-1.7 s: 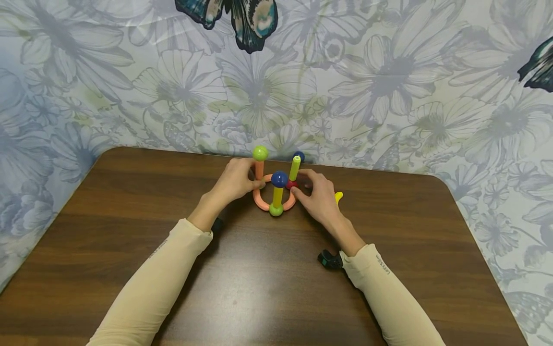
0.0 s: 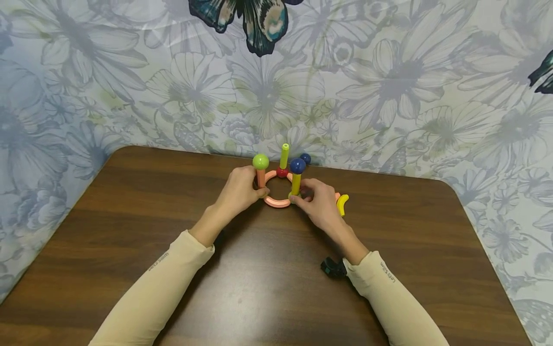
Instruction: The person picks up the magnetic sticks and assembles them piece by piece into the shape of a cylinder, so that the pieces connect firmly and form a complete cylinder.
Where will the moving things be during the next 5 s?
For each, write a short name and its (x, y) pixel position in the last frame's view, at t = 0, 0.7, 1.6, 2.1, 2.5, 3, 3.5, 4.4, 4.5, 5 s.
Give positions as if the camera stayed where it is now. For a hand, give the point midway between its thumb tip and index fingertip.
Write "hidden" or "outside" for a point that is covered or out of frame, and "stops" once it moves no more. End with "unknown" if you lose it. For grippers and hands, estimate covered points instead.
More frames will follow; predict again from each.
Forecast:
magnetic stick-and-ball frame with pink ring base: (279, 183) (285, 183) (288, 185) stops
yellow curved magnetic stick: (342, 204) (342, 204) (342, 204) (342, 204) (342, 205) (348, 200) (338, 186) (297, 183) stops
left hand: (258, 189) (267, 196) (276, 197) (282, 192) (273, 200) (273, 201) (282, 197) (274, 202) stops
right hand: (285, 193) (293, 187) (295, 184) (308, 184) (331, 194) (339, 198) (328, 185) (291, 184) stops

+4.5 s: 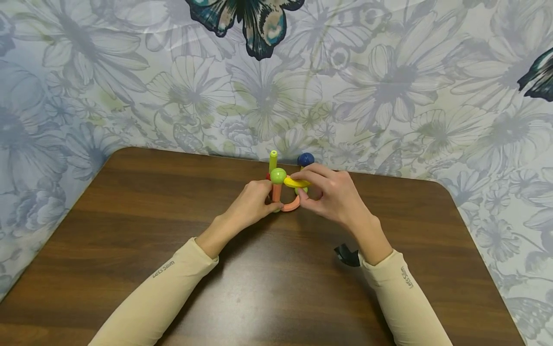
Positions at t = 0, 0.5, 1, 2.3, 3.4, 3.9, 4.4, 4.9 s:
yellow curved magnetic stick: (296, 184) (296, 183) (296, 180) (296, 176) (288, 179) (278, 181) (268, 180) (268, 180)
left hand: (272, 203) (272, 203) (272, 203) (272, 203) (261, 199) (256, 195) (255, 191) (253, 191)
right hand: (290, 186) (290, 185) (290, 182) (296, 173) (291, 200) (282, 208) (278, 211) (297, 174)

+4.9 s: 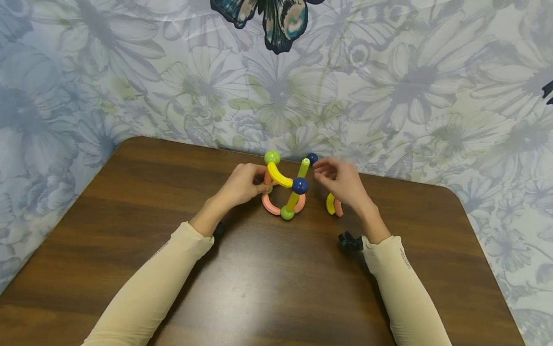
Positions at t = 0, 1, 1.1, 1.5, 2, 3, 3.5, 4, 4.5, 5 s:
right hand: (307, 172) (306, 159) (307, 159) (306, 161) (312, 157) (302, 160) (300, 160) (301, 160) (313, 155) (335, 189)

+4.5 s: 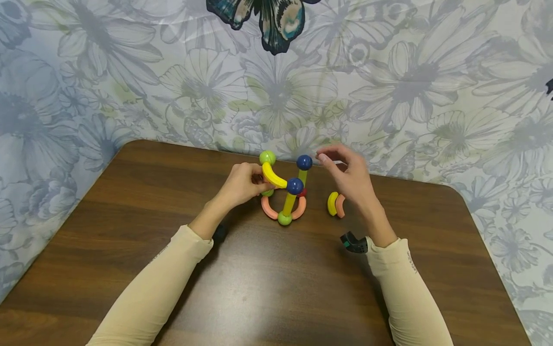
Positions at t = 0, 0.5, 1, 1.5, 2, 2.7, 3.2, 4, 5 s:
pink curved magnetic stick: (340, 205) (340, 205) (343, 200) (349, 193) (330, 183) (312, 187) (309, 188) (300, 188) (313, 178)
right hand: (312, 156) (336, 190) (338, 202) (341, 195) (324, 187) (310, 188) (304, 189) (294, 187) (305, 176)

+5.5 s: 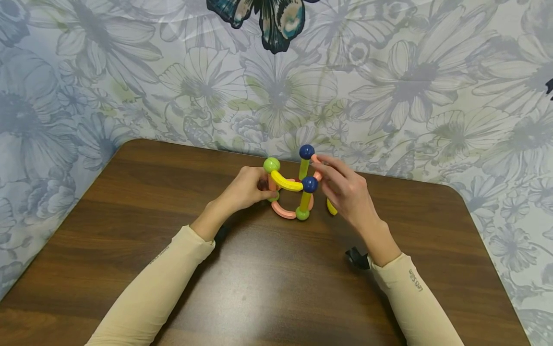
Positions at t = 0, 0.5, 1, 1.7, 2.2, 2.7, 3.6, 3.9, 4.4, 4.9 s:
magnetic stick-and-ball frame with pink ring base: (294, 187) (297, 188) (300, 189) (297, 182) (295, 178) (295, 177) (288, 175) stops
yellow curved magnetic stick: (285, 184) (293, 186) (300, 191) (301, 184) (305, 178) (306, 176) (313, 165) (313, 162) (313, 160) (314, 157)
dark blue magnetic ball: (307, 152) (308, 151) (306, 152) (292, 147) (279, 144) (279, 144) (266, 156) (265, 159) (264, 158) (267, 163)
pink curved magnetic stick: (318, 173) (322, 167) (323, 164) (312, 152) (301, 145) (300, 145) (283, 144) (279, 144) stops
yellow curved magnetic stick: (331, 206) (331, 206) (331, 206) (331, 206) (331, 206) (333, 199) (328, 198) (328, 198) (341, 184) (342, 177)
left hand: (268, 194) (270, 199) (272, 209) (274, 207) (275, 208) (272, 208) (283, 207) (285, 203) (275, 206) (281, 207)
right hand: (310, 172) (314, 170) (313, 171) (322, 166) (325, 180) (326, 202) (321, 203) (322, 202) (332, 186) (332, 180)

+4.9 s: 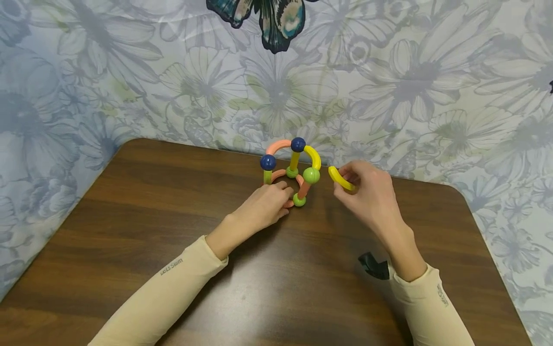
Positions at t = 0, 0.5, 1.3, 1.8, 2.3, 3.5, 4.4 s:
magnetic stick-and-ball frame with pink ring base: (289, 174) (289, 174) (290, 174) (295, 175) (301, 177) stops
yellow curved magnetic stick: (314, 157) (315, 157) (315, 156) (319, 154) (322, 154) (324, 151) (323, 149)
dark blue magnetic ball: (268, 162) (268, 162) (269, 163) (278, 170) (287, 175) (291, 175) (291, 172)
pink curved magnetic stick: (278, 145) (279, 144) (279, 146) (280, 150) (284, 155) stops
yellow curved magnetic stick: (340, 180) (336, 177) (323, 182) (305, 186) (302, 187) (307, 181) (308, 177)
left hand: (281, 206) (238, 201) (261, 192) (266, 199) (270, 202) stops
right hand: (333, 180) (328, 178) (315, 185) (299, 188) (296, 188) (303, 183) (305, 178)

